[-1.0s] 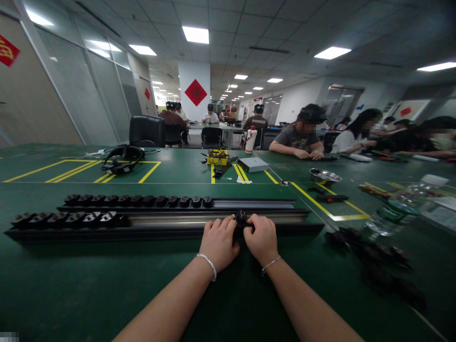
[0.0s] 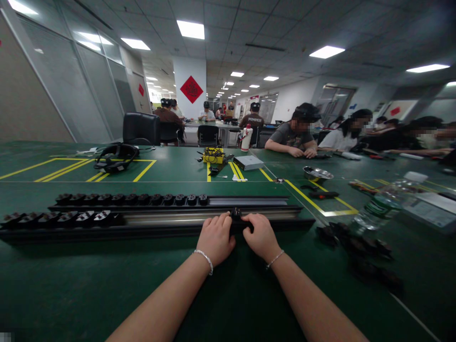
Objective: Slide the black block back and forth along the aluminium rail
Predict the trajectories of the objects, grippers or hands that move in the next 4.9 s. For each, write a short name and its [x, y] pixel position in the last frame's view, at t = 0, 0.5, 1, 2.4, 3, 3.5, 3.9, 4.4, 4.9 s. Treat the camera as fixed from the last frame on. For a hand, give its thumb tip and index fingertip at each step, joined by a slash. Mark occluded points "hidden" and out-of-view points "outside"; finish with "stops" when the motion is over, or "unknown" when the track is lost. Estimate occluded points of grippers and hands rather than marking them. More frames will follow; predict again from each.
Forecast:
small black block: [236, 216] [238, 215] [239, 215] [240, 214] [241, 215] [242, 214] [244, 214] stops
right hand: [250, 228]/[242, 222] [251, 227]/[244, 222] [251, 226]/[245, 222] [252, 226]/[246, 222] [253, 225]/[247, 223] [255, 225]/[248, 222] [256, 224]/[250, 222] stops

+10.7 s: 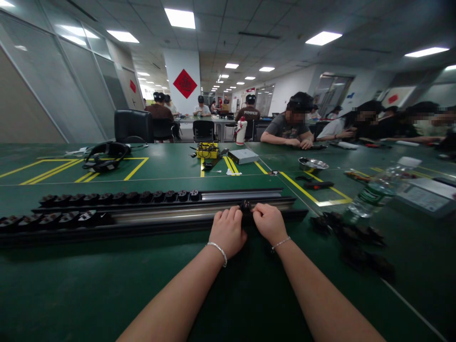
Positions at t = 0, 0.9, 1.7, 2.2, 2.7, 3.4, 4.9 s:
small black block: [247, 206] [249, 207] [252, 206] [252, 206] [251, 205] [254, 206] [259, 206]
left hand: [242, 231]/[243, 215] [243, 231]/[245, 214] [244, 231]/[247, 213] [249, 230]/[248, 217] [250, 230]/[249, 216] [250, 230]/[252, 213] [252, 229]/[256, 214]
right hand: [258, 211]/[253, 216] [260, 209]/[257, 217] [264, 209]/[260, 216] [263, 211]/[257, 214] [270, 223]/[258, 211] [270, 219]/[259, 212] [273, 216]/[264, 212]

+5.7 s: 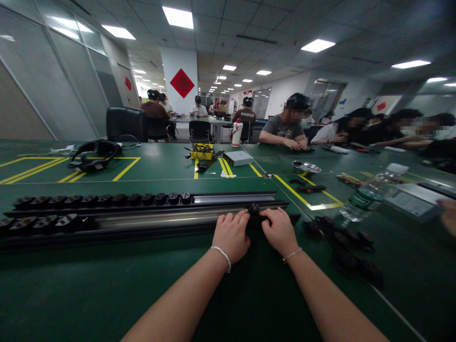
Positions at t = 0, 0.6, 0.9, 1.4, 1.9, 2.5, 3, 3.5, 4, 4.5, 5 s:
left hand: [246, 236]/[251, 217] [250, 236]/[253, 216] [250, 237]/[253, 217] [251, 238]/[255, 216] [256, 234]/[255, 223] [255, 237]/[257, 219] stops

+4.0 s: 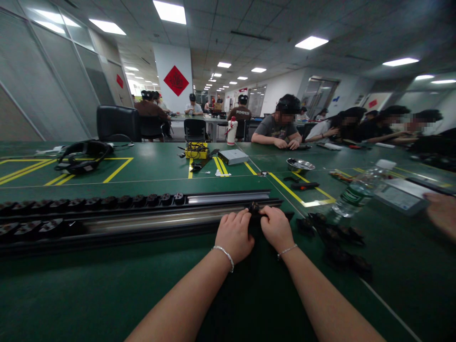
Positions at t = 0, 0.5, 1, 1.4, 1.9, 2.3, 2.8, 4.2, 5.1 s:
left hand: [250, 236]/[252, 216] [251, 238]/[254, 216] [252, 237]/[253, 216] [253, 231]/[253, 220] [251, 227]/[252, 221] [252, 229]/[254, 217] [253, 230]/[255, 217] [261, 233]/[259, 215] [260, 234]/[260, 215]

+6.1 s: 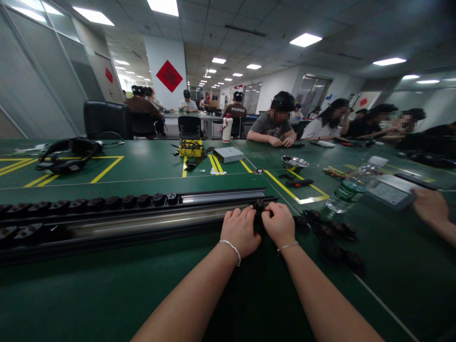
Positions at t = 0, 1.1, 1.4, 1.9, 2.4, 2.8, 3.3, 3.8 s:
right hand: [268, 212]/[266, 215] [260, 208]/[263, 209] stops

